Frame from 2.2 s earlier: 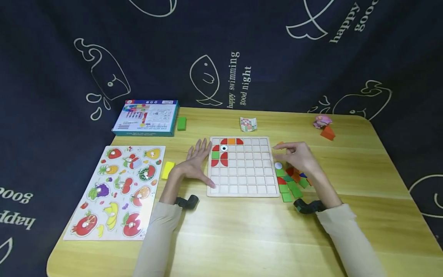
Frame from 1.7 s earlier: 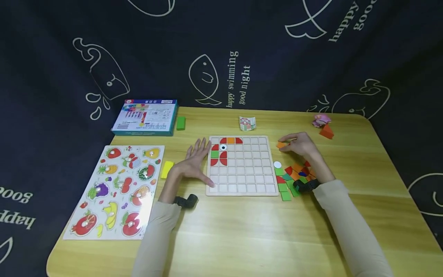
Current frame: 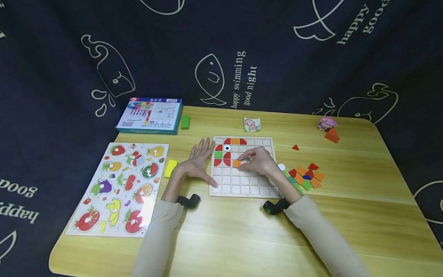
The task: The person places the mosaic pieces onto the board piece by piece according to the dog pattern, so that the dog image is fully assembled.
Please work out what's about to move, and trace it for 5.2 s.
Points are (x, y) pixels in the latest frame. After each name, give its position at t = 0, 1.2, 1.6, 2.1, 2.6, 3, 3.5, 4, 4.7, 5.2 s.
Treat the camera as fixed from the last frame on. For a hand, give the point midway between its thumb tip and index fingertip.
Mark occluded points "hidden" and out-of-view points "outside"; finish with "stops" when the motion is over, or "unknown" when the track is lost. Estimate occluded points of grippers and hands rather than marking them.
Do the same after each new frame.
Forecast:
small red triangle tile: (296, 147) (296, 147) (296, 147) (260, 148) (235, 149) stops
right hand: (242, 165) (302, 147) (301, 147) (265, 148) (239, 149) (240, 149) (285, 160) (285, 167) stops

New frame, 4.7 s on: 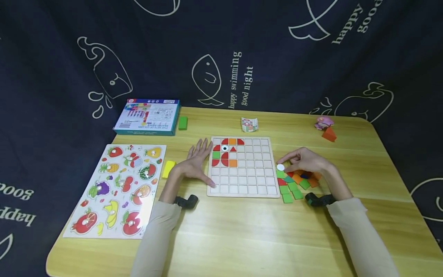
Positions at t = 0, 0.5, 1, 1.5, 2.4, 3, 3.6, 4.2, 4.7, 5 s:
round white eye tile: (280, 167) (279, 168) (282, 160) (282, 159) (242, 148) stops
red quarter-circle tile: (310, 165) (310, 165) (310, 165) (310, 165) (310, 165) (310, 165) (310, 165) (294, 156) (297, 156) (297, 157)
right hand: (286, 168) (284, 168) (285, 162) (285, 161) (245, 149) (247, 148) (315, 163) (301, 154) (301, 157) (300, 158)

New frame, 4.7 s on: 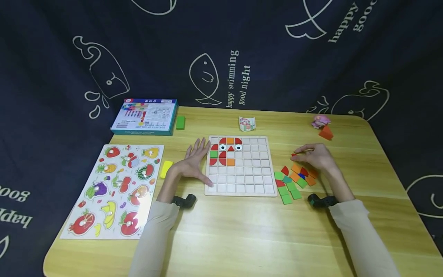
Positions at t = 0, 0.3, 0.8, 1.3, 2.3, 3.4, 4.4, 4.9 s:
red quarter-circle tile: (294, 155) (295, 156) (247, 145) stops
green square tile: (302, 182) (302, 182) (302, 182) (302, 182) (302, 182) (299, 179) (247, 154) (248, 154)
right hand: (298, 156) (297, 157) (251, 148) (250, 148) (308, 170) (305, 181) (252, 155) (264, 152)

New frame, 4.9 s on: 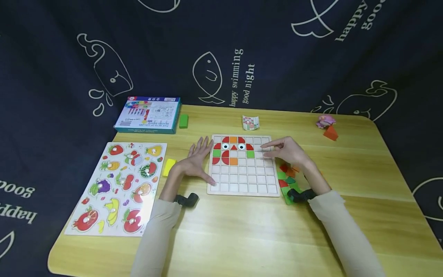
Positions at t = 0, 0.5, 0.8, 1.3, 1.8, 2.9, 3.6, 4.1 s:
red quarter-circle tile: (284, 168) (284, 168) (281, 166) (279, 162) (274, 154) (241, 154) stops
right hand: (268, 152) (292, 167) (286, 164) (283, 163) (275, 156) (244, 155) (249, 153) (313, 169)

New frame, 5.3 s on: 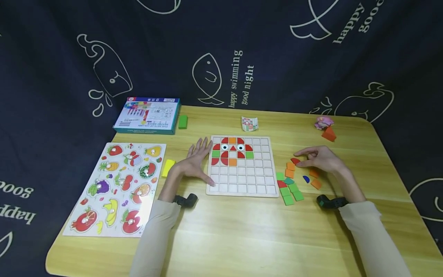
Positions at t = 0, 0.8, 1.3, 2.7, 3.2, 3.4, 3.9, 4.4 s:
red quarter-circle tile: (296, 161) (298, 162) (278, 157) (241, 161) stops
orange square tile: (291, 166) (291, 166) (291, 166) (291, 166) (287, 159) (288, 159) (281, 156) (247, 162)
right hand: (301, 161) (301, 164) (279, 160) (297, 166) (292, 159) (293, 159) (284, 159) (255, 163)

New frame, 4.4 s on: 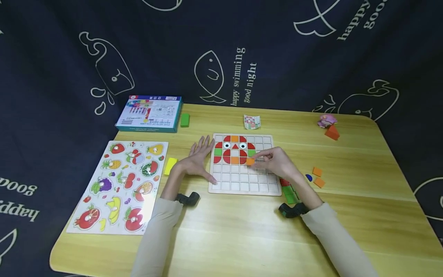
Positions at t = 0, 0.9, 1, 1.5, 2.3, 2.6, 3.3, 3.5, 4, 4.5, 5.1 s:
orange square tile: (250, 162) (290, 160) stops
green square tile: (296, 186) (296, 186) (296, 186) (298, 188) (299, 182) (298, 180) (239, 168) (238, 167) stops
right hand: (258, 162) (298, 162) (298, 166) (296, 184) (304, 184) (303, 181) (245, 170) (242, 169) (240, 169) (297, 190) (310, 197)

